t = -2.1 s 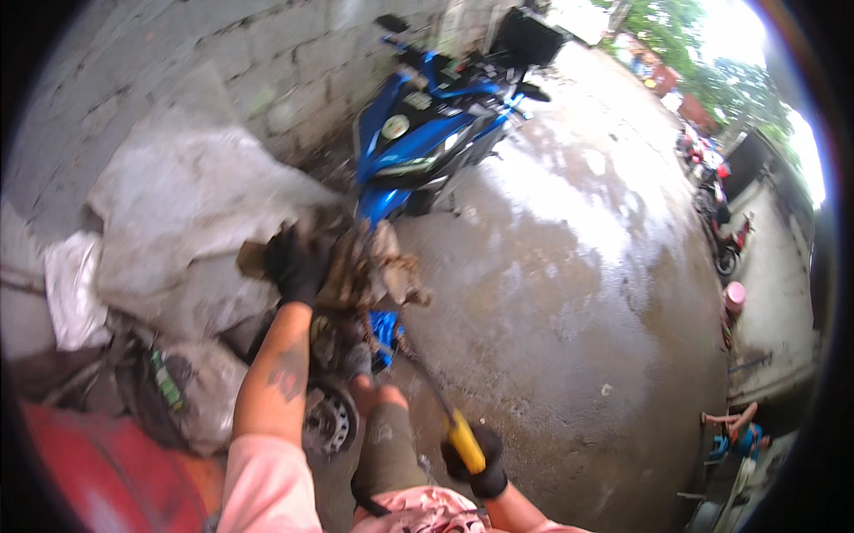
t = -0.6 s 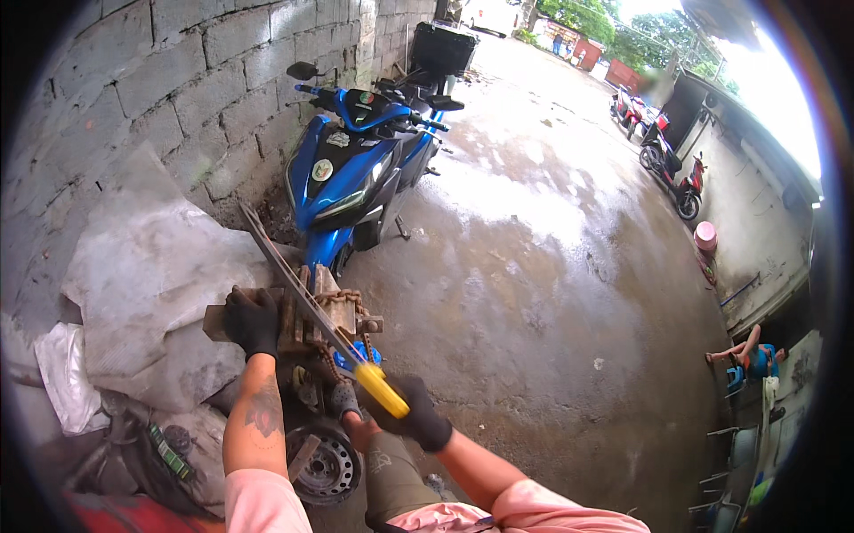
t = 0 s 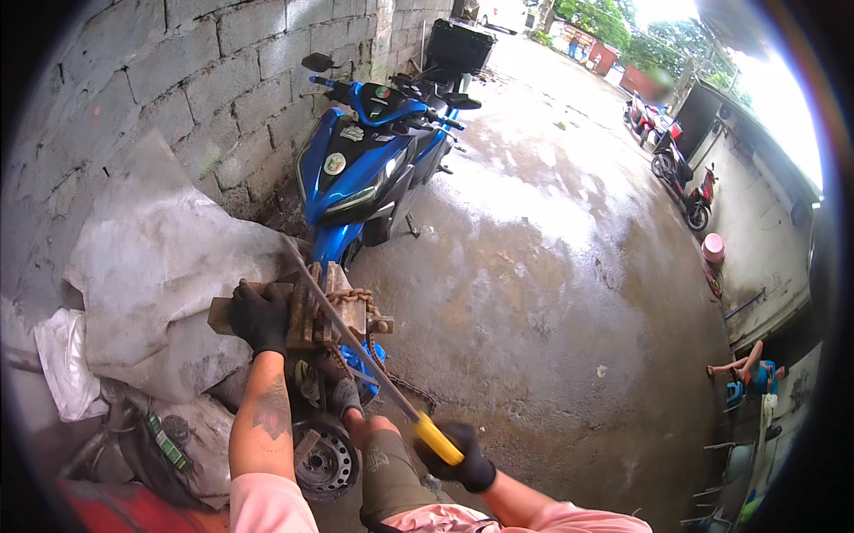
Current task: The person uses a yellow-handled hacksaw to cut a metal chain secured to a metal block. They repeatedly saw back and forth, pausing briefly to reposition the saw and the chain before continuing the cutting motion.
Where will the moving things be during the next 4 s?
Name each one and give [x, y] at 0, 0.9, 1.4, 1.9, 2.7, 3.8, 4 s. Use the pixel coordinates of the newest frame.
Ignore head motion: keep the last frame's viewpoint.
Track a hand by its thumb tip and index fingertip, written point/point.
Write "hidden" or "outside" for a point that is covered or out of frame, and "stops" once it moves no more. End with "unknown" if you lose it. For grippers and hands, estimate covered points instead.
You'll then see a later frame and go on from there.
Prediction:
yellow-handled hacksaw: [367, 360] [345, 333] [359, 325] [395, 294] [368, 315] [310, 291] [331, 305]
right hand: [408, 442]/[411, 434] [389, 412]/[391, 404] [408, 418]/[412, 416] [432, 413]/[432, 416] [417, 420]/[418, 427] [335, 390]/[340, 370] [350, 406]/[350, 394]

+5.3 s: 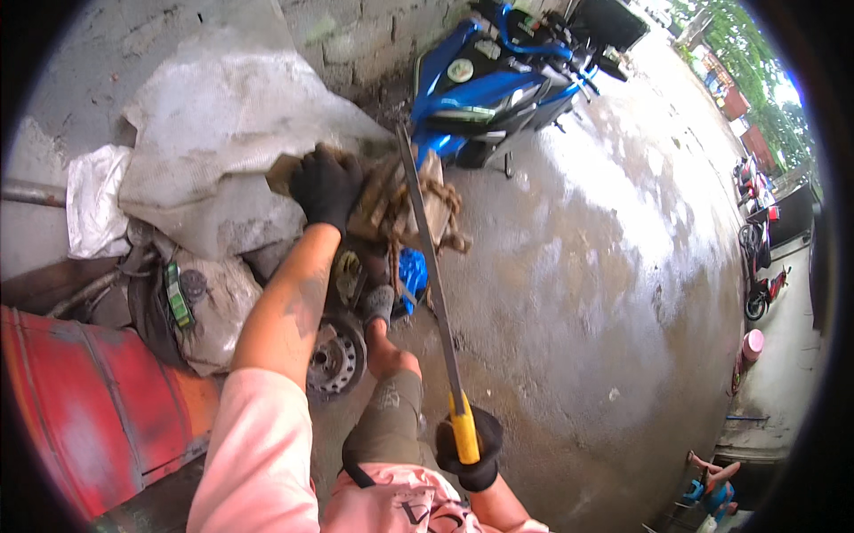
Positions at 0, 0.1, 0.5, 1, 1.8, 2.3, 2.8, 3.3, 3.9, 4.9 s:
yellow-handled hacksaw: [438, 296] [430, 291] [442, 302] [455, 288] [463, 289] [503, 282] [462, 261] [419, 171] [413, 165] [451, 219]
right hand: [437, 424]/[444, 423] [444, 417]/[448, 416] [460, 454]/[470, 429] [458, 437]/[457, 419] [483, 441]/[480, 434] [537, 428]/[512, 429] [495, 408]/[486, 400] [448, 295]/[445, 305] [445, 289]/[443, 303] [476, 352]/[462, 361]

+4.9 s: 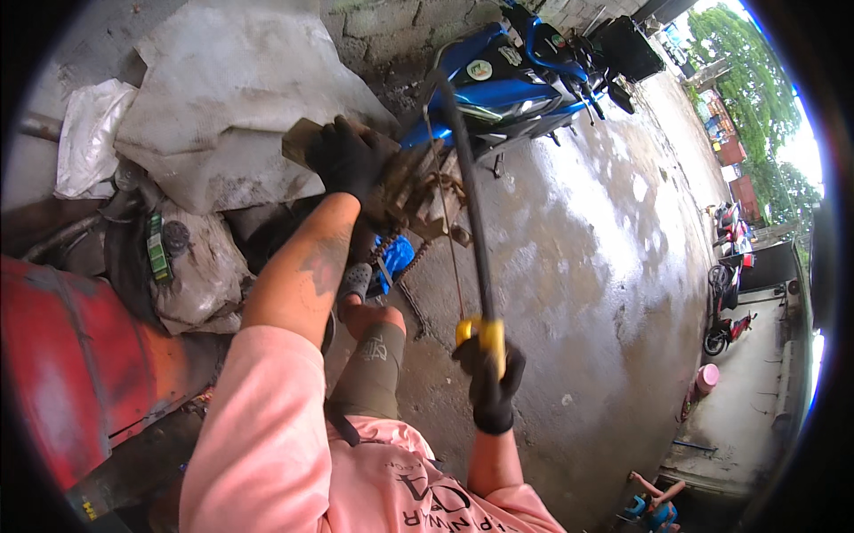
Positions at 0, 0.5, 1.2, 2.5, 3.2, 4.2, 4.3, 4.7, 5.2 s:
yellow-handled hacksaw: [476, 220] [475, 165] [465, 159] [484, 282] [505, 154] [474, 258] [462, 207] [476, 245] [453, 150]
right hand: [481, 342]/[464, 349] [477, 291]/[466, 293] [467, 289]/[460, 297] [476, 423]/[471, 421] [510, 264]/[487, 260] [477, 387]/[458, 391] [462, 334]/[453, 340] [477, 382]/[467, 383] [462, 268]/[455, 274]

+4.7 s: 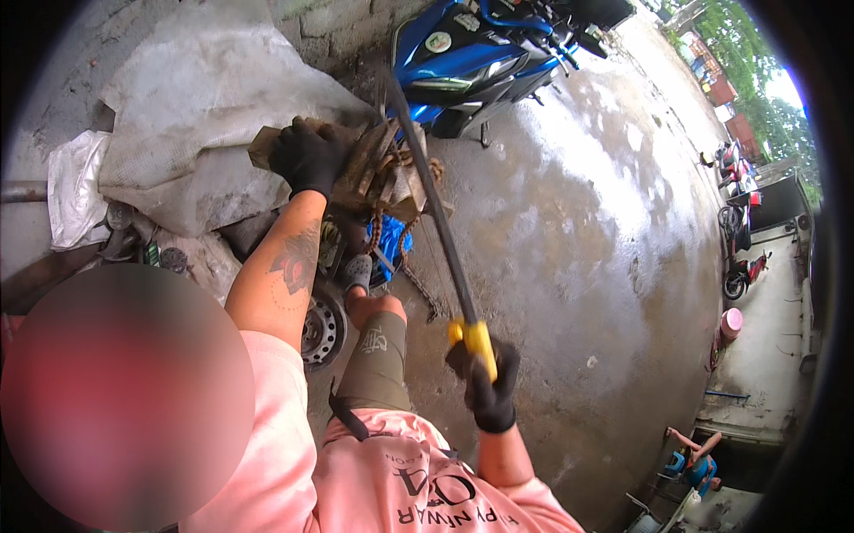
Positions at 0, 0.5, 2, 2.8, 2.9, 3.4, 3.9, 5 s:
yellow-handled hacksaw: [438, 213] [394, 122] [380, 157] [398, 109] [395, 117] [430, 233] [406, 116] [370, 235]
left hand: [323, 128]/[298, 128] [319, 133]/[295, 132] [327, 133]/[300, 128] [325, 130]/[296, 125] [325, 129]/[297, 125] [328, 134]/[296, 126] [330, 134]/[301, 128] [299, 136]/[284, 139]
right hand: [461, 357]/[455, 359] [424, 239]/[421, 247] [418, 261]/[421, 260] [422, 236]/[419, 237] [415, 232]/[412, 237] [455, 365]/[452, 369] [414, 244]/[415, 250] [396, 369]/[411, 353]

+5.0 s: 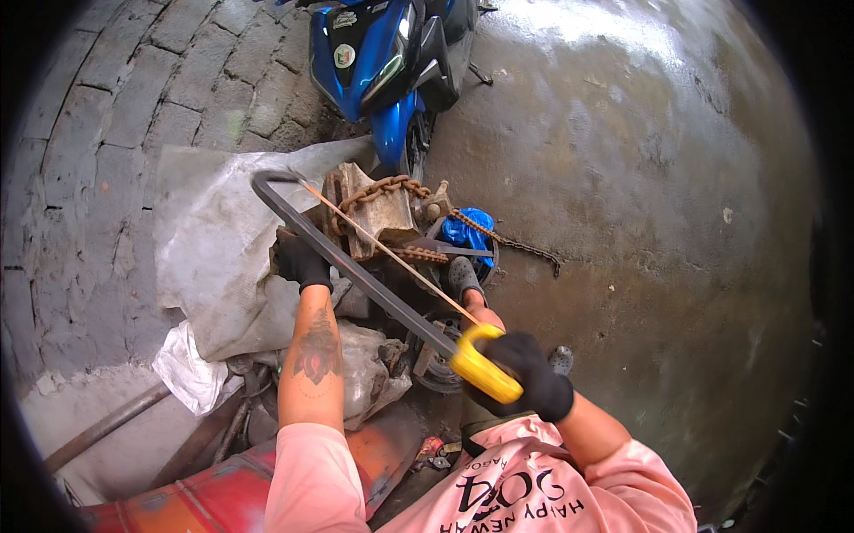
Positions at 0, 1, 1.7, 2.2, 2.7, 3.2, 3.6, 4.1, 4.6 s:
yellow-handled hacksaw: [374, 286] [294, 247] [383, 294] [384, 298] [410, 263] [441, 260] [474, 193] [399, 240] [402, 225]
left hand: [303, 227]/[297, 237] [307, 221]/[289, 239] [308, 221]/[288, 227] [311, 220]/[292, 225] [307, 217]/[291, 230] stops
right hand: [470, 387]/[474, 368] [411, 325]/[401, 295] [489, 397]/[494, 376] [482, 406]/[490, 381] [504, 397]/[506, 383] [574, 437]/[579, 379] [598, 395]/[593, 363] [494, 353]/[498, 341] [492, 342]/[490, 323]

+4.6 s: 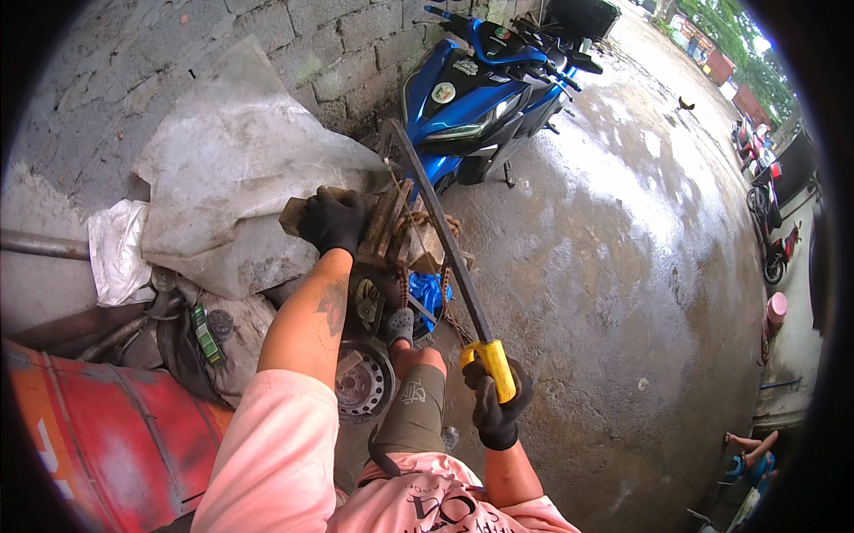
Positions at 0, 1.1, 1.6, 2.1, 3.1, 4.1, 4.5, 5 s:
yellow-handled hacksaw: [455, 259] [381, 283] [407, 291] [411, 288] [428, 326] [397, 201] [405, 214] [415, 185]
left hand: [349, 195]/[323, 195] [326, 186]/[320, 196] [321, 182]/[325, 188] [323, 187]/[320, 199] [342, 195]/[317, 184] [352, 193]/[326, 188] [358, 196]/[332, 189] [358, 198]/[327, 193]
right hand: [479, 378]/[479, 364] [419, 405]/[430, 377] [437, 397]/[450, 378] [435, 388]/[438, 364] [452, 439]/[461, 427] [405, 312]/[410, 287] [422, 322]/[429, 300] [429, 292]/[432, 296]

